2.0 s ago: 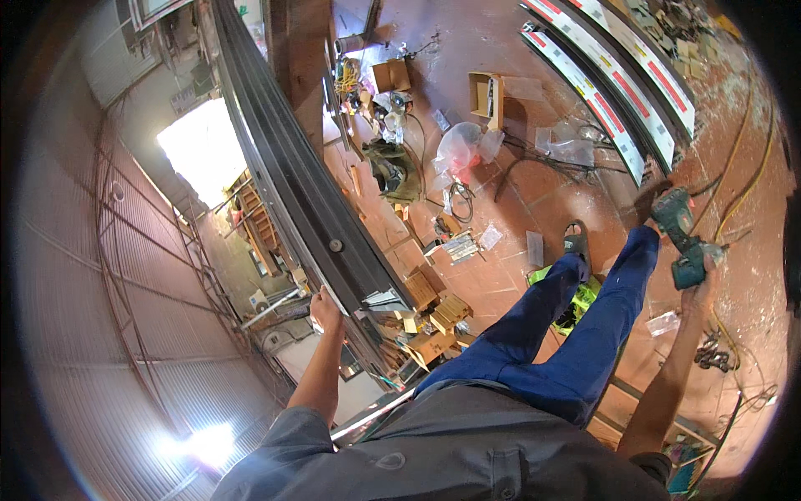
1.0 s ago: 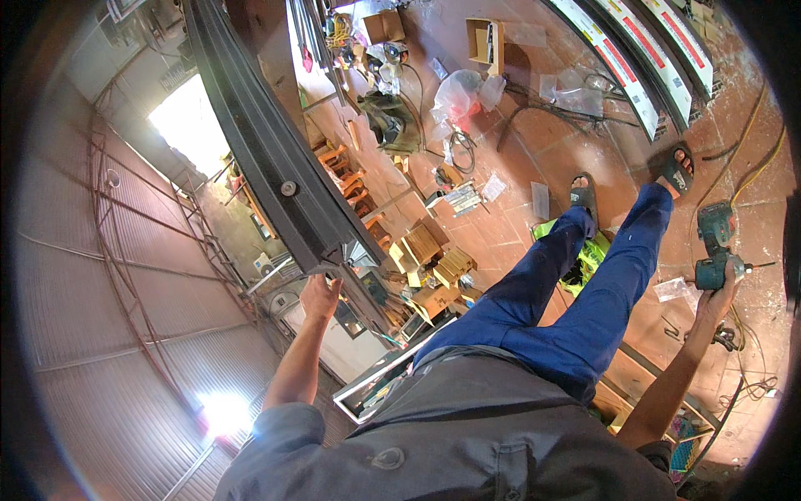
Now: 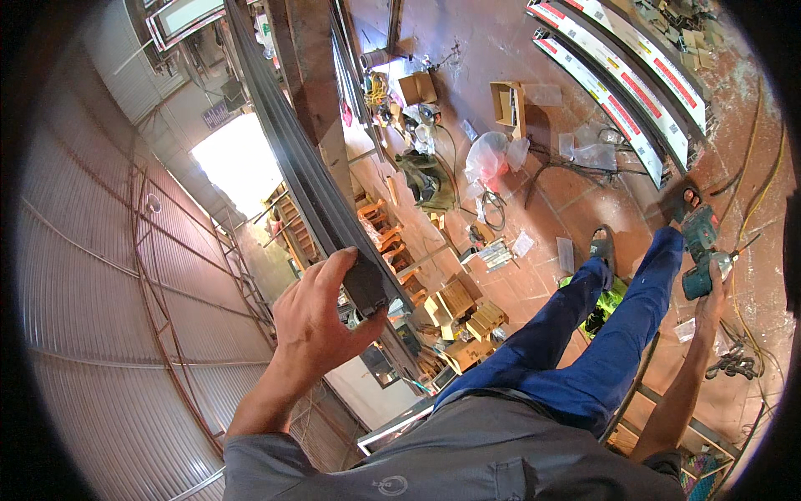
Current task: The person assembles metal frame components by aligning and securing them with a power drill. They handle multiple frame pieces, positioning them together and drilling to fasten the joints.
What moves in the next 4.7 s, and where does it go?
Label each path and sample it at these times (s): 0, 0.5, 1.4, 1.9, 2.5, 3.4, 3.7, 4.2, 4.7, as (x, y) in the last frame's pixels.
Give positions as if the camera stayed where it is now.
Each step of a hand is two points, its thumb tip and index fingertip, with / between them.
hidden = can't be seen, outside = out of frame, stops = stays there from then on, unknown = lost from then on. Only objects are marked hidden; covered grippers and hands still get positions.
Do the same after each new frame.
teal cordless drill: (701, 250) (714, 230) (604, 277) (622, 266) (559, 78) outside (737, 147) (785, 239) (777, 248)
long U-shaped dark metal frame with white label tape: (298, 157) (302, 154) (316, 164) (320, 169) (325, 166) (322, 143) (284, 135) (271, 186) (279, 134)
left hand: (372, 309)/(347, 244) (394, 294)/(332, 256) (414, 293)/(345, 251) (417, 294)/(347, 254) (425, 293)/(352, 249) (419, 279)/(356, 242) (395, 292)/(339, 249) (355, 310)/(322, 283) (352, 290)/(327, 260)
right hand: (718, 264)/(719, 251) (743, 313)/(709, 221) (573, 349)/(569, 305) (596, 348)/(593, 279) (553, 170)/(518, 109) (631, 121)/(573, 52) unknown

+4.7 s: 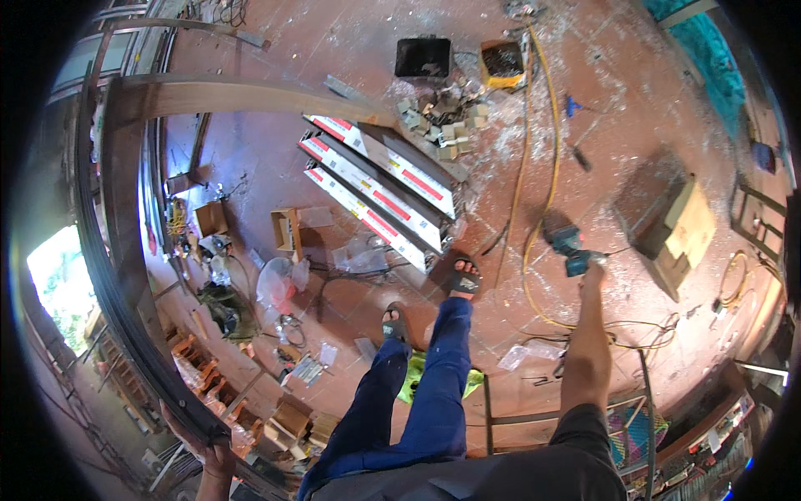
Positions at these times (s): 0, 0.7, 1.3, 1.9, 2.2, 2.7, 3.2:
long U-shaped dark metal frame with white label tape: (110, 301) (78, 242) (94, 238) (117, 187) (120, 186) (95, 135) (91, 117)
left hand: (206, 442)/(177, 420) (157, 320)/(142, 329) (149, 330)/(171, 341) (189, 358)/(215, 370) (168, 351)/(182, 392) (94, 247)/(92, 272) (110, 248)/(106, 267)
right hand: (585, 255)/(585, 262) (606, 312)/(605, 325) unknown

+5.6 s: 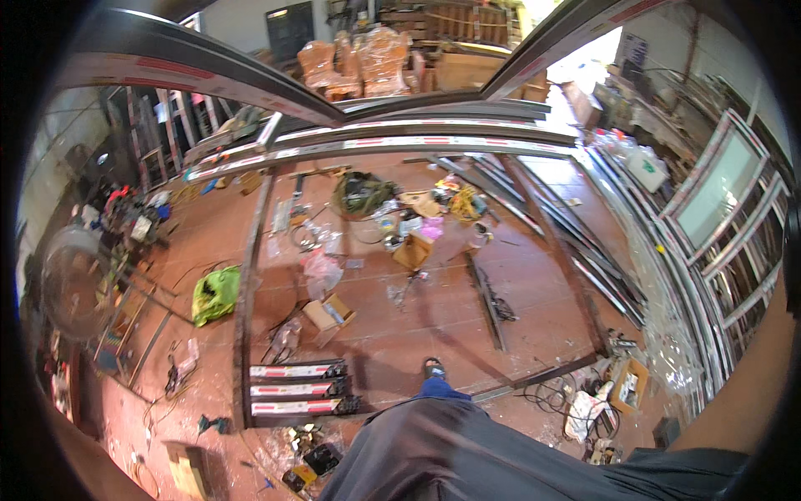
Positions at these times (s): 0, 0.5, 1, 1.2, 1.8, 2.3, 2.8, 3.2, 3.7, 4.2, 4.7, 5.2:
long U-shaped dark metal frame with white label tape: (407, 100) (308, 180) (369, 333) (349, 355) (360, 375) (412, 358) (341, 310) (317, 311) (317, 311) (317, 311) (317, 311) (330, 377)
left hand: (247, 415)/(218, 371) (201, 267)/(195, 241) (430, 337)/(423, 325) (414, 349)/(416, 333) (446, 341)/(447, 340) (487, 311)/(500, 319) (396, 476)/(391, 483) outside outside (162, 485)/(162, 484) (138, 354)/(143, 351) (156, 375)/(163, 372)

